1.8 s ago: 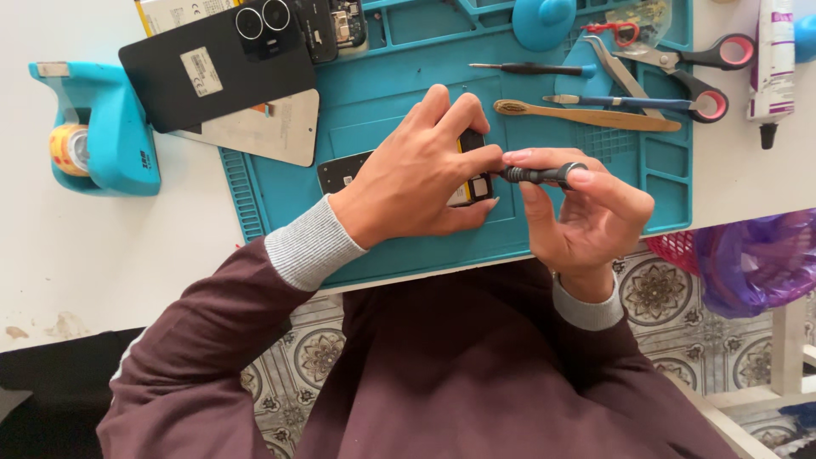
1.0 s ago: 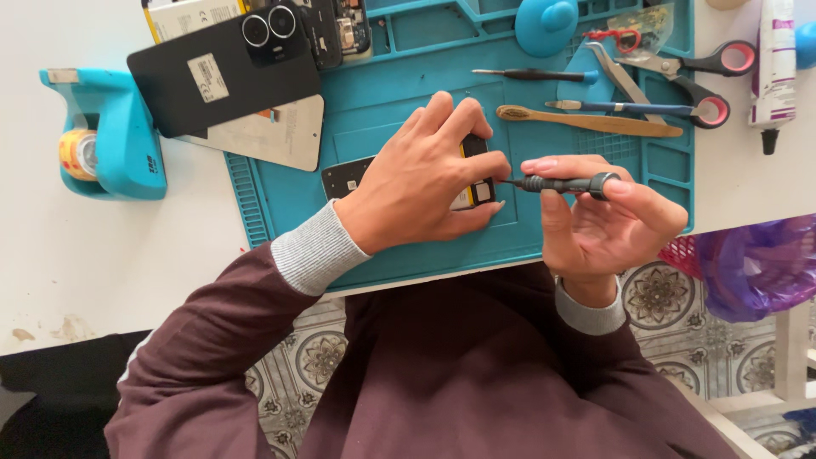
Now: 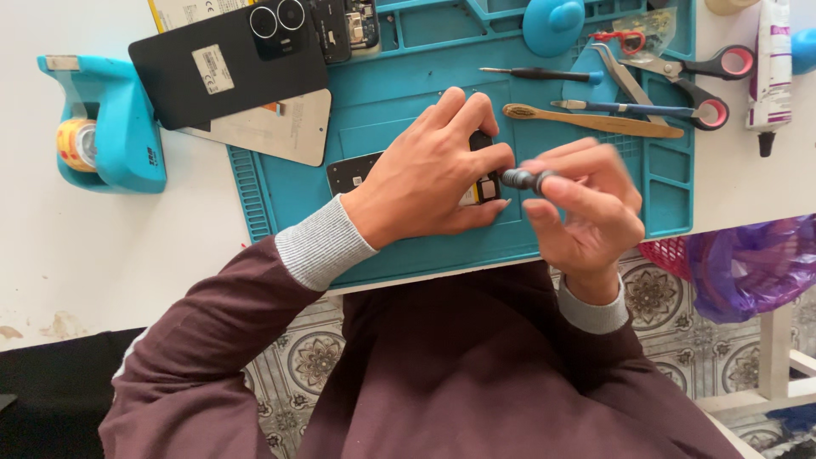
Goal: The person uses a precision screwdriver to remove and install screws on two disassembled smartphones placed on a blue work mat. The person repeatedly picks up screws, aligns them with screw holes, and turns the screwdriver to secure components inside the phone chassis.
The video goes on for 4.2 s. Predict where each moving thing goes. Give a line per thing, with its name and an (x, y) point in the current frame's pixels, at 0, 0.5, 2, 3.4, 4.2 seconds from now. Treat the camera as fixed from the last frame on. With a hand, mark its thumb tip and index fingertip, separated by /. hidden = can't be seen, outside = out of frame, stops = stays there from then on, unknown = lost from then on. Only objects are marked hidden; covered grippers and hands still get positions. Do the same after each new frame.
dark grey precision screwdriver: (525, 180) (518, 181) (534, 176) (526, 165) (600, 124)
left hand: (499, 205)/(498, 165) (500, 205)/(503, 163) (501, 203)/(496, 169) (503, 204)/(509, 126) (497, 184)/(502, 146)
right hand: (523, 202)/(549, 175) (515, 188)/(538, 174) (516, 183)/(563, 166) (501, 175)/(545, 160) (593, 126)/(658, 109)

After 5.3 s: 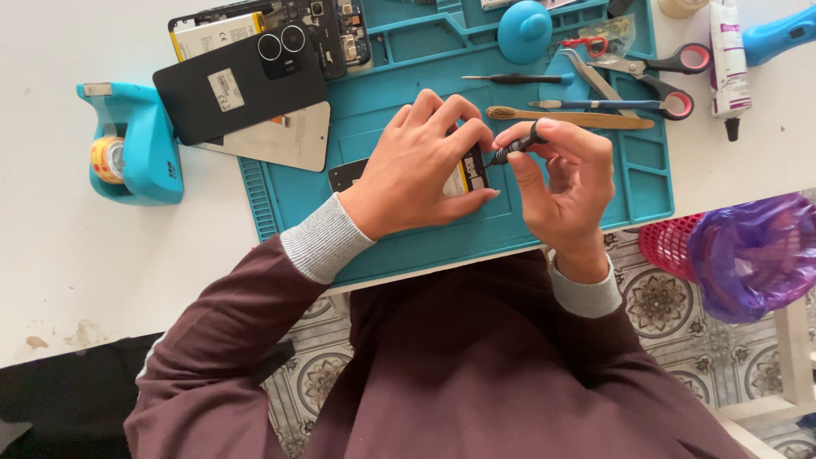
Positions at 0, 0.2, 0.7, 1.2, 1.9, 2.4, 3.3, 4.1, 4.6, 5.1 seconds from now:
dark grey precision screwdriver: (516, 145) (519, 143) (547, 133) (545, 128) (516, 150) (516, 148) (522, 165) (503, 171) (487, 185) (487, 185)
left hand: (488, 197)/(484, 145) (492, 205)/(484, 142) (413, 92)/(417, 80) (425, 94)/(415, 91) (444, 98)/(452, 113) (444, 102)/(449, 117) (458, 126)/(447, 77) (464, 130)/(453, 74) (465, 129)/(459, 81) (466, 124)/(461, 97)
right hand: (511, 155)/(545, 127) (513, 151)/(549, 122) (537, 140)/(583, 117) (535, 136)/(590, 107) (525, 165)/(566, 157) (523, 159)/(563, 154) (517, 169)/(561, 153) (493, 179)/(517, 159) (483, 197)/(490, 183) (477, 216)/(489, 176)

